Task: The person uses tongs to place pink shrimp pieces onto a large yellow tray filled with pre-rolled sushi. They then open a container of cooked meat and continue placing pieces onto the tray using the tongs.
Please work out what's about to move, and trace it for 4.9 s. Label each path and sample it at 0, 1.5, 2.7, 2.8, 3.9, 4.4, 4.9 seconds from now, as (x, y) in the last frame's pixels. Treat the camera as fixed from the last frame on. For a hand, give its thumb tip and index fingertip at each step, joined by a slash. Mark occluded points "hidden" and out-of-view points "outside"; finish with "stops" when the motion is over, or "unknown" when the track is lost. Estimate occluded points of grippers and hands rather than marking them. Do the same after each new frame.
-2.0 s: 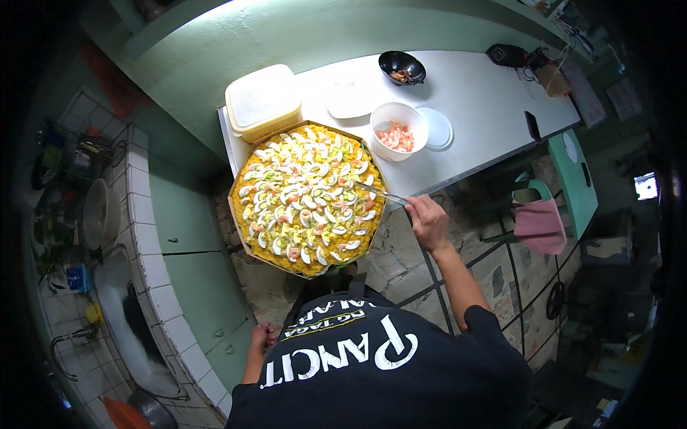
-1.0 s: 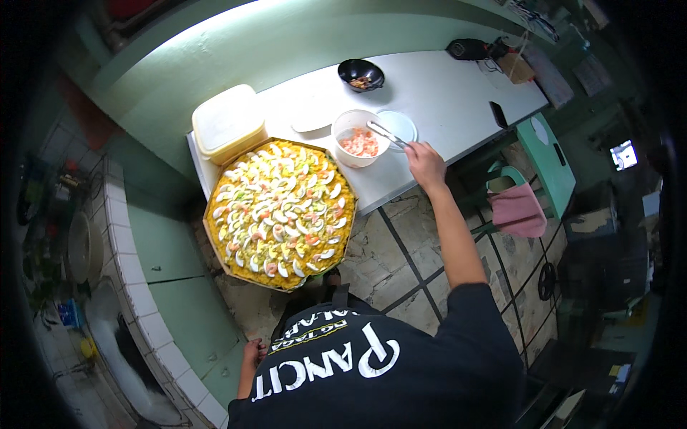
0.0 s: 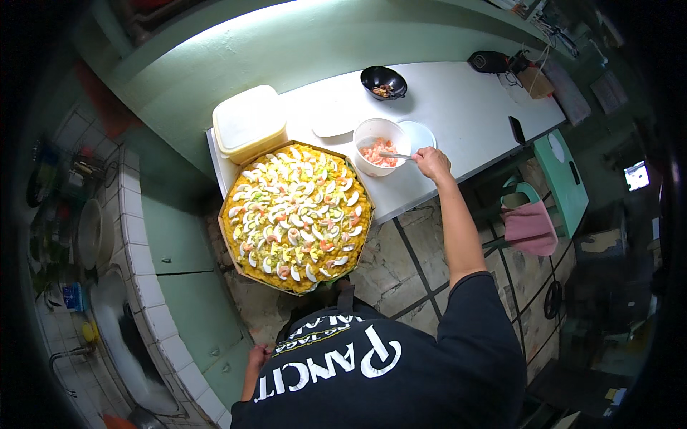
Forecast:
metal tongs: (397, 156) (376, 146) (301, 162) (301, 160) (396, 136) (398, 142) (383, 143)
right hand: (414, 156)/(418, 158) (396, 153)/(397, 156) (320, 161)/(324, 161) (322, 157)/(326, 158) (413, 141)/(417, 142) (415, 145)/(420, 149) (392, 146)/(397, 147)

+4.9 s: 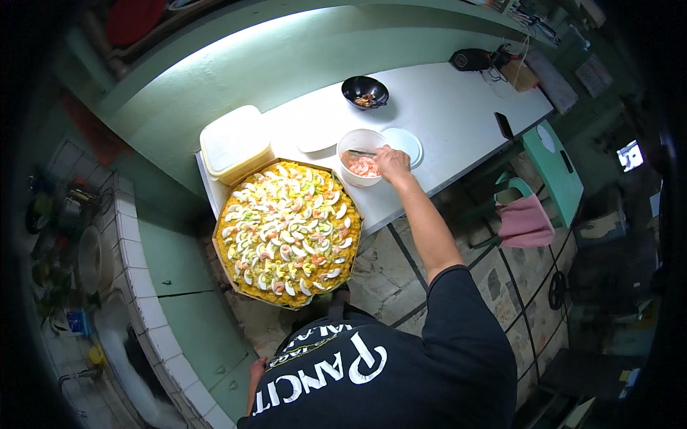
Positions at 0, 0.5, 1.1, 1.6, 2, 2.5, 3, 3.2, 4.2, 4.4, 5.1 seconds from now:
metal tongs: (364, 153) (346, 155) (255, 206) (247, 226) (254, 234) (252, 208) (365, 155) (356, 154) (284, 269) (297, 239) (379, 159)
pink shrimp piece: hidden (316, 155) (233, 210) (226, 234) (232, 243) hidden hidden hidden hidden hidden hidden
left hand: (268, 361)/(269, 355) (274, 360)/(276, 361) (279, 368)/(281, 367) (276, 365)/(279, 363) (275, 366)/(277, 363) (275, 365)/(279, 364) (267, 359)/(271, 359) (263, 354)/(265, 353) (269, 363)/(273, 360) (275, 366)/(277, 366) (271, 361)/(275, 362)
right hand: (373, 156)/(379, 156) (369, 159)/(369, 157) (272, 206)/(277, 205) (265, 223)/(271, 221) (273, 225)/(278, 225) (268, 207)/(276, 206) (380, 156)/(385, 157) (368, 154)/(375, 155) (307, 269)/(310, 265) (330, 235)/(333, 238) (390, 154)/(395, 154)

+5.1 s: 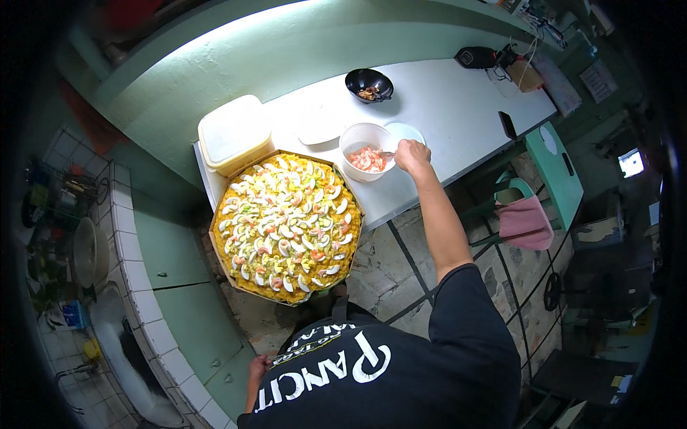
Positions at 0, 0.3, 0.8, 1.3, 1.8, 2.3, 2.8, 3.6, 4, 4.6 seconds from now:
metal tongs: (388, 154) (390, 146) (387, 147) (379, 146) (380, 161) (377, 158) (377, 154) (374, 148) (367, 200) (304, 256)
right hand: (398, 149)/(404, 150) (401, 145)/(406, 145) (401, 147)/(403, 150) (397, 150)/(401, 152) (393, 159)/(399, 160) (394, 156)/(396, 155) (390, 149)/(396, 147) (393, 147)/(398, 149) (400, 205)/(399, 204) (328, 253)/(333, 250)

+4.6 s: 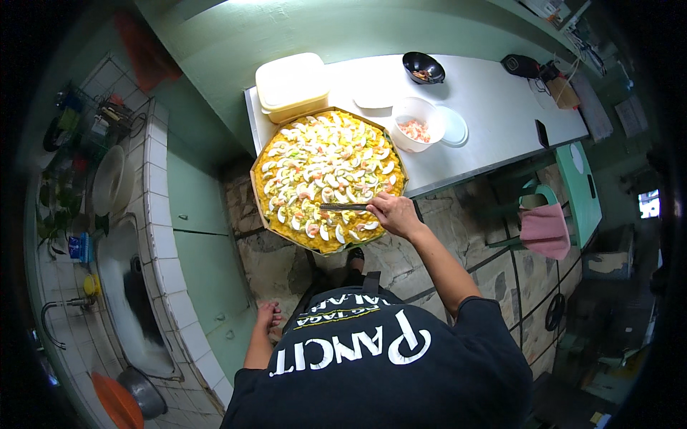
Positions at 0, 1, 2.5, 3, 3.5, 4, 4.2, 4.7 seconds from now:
metal tongs: (346, 207) (425, 130) (426, 155) (395, 165) (369, 165) (358, 133) (353, 131) (385, 104)
left hand: (274, 303)/(278, 302) (269, 309)/(273, 309) (261, 297)/(266, 299) (273, 302)/(277, 302) (271, 309)/(274, 306) (273, 313)/(277, 311) (272, 314)/(278, 312) (280, 315)/(281, 315)
right hand: (370, 207)/(374, 206) (440, 134)/(443, 136) (449, 162)/(453, 164) (414, 164)/(420, 167) (386, 163)/(395, 163) (375, 136)/(382, 139) (369, 133)/(376, 135) (410, 110)/(412, 115)

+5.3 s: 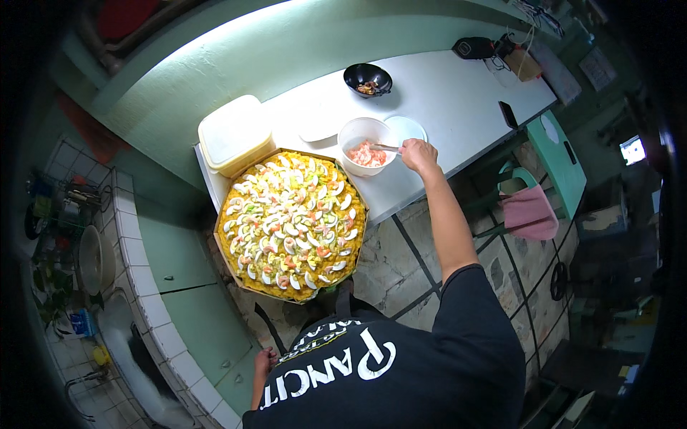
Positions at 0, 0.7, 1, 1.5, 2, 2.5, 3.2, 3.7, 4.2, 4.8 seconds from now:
metal tongs: (386, 148) (316, 176) (338, 145) (376, 144) (350, 153) (276, 239) (388, 134) (383, 132) (276, 206) (282, 178)
left hand: (268, 349)/(273, 348) (274, 356)/(278, 353) (276, 357)/(282, 358) (279, 356)/(283, 360) (285, 365)/(287, 363) (279, 364)/(282, 360) (286, 366)/(283, 363) (278, 358)/(280, 359) (285, 362)/(287, 362) (279, 362)/(282, 362)
right hand: (401, 147)/(405, 148) (336, 181)/(341, 180) (368, 148)/(371, 150) (387, 146)/(389, 146) (372, 161)/(375, 162) (299, 238)/(304, 237) (402, 134)/(407, 137) (399, 134)/(403, 136) (299, 207)/(303, 206) (306, 173)/(312, 173)

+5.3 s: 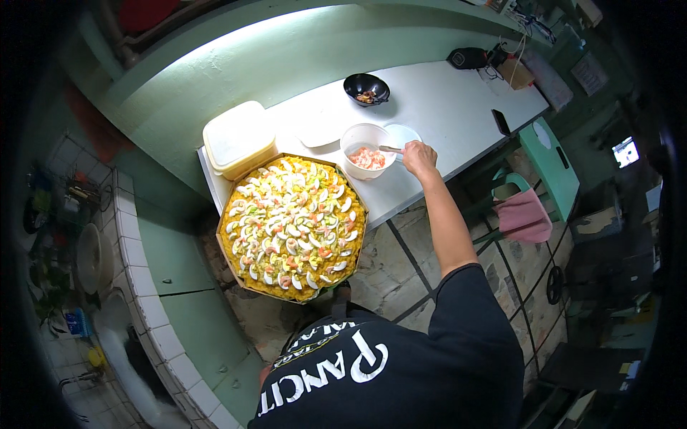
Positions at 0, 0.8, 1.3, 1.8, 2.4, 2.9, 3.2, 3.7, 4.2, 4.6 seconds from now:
metal tongs: (392, 149) (373, 173) (362, 207) (370, 223) (438, 139) (435, 133) (466, 112) (403, 111) (371, 145) (335, 240)
round pale blue plastic lid: (401, 142) (401, 142) (401, 142) (401, 142) (401, 142) (408, 129) (413, 121) (367, 148) stops
left hand: (274, 364)/(276, 362) (273, 360)/(279, 359) (266, 351)/(270, 350) (269, 355)/(273, 353) (274, 359)/(277, 359) (276, 375)/(280, 373) (274, 363)/(278, 362) (278, 369)/(281, 368) (184, 281)/(175, 281) (230, 169)/(220, 148)
right hand: (404, 149)/(409, 150) (401, 179)/(402, 179) (386, 213)/(389, 213) (394, 223)/(396, 222) (423, 161)/(425, 154) (433, 143)/(434, 143) (446, 121)/(443, 123) (400, 131)/(404, 137) (392, 161)/(386, 168) (358, 250)/(360, 243)

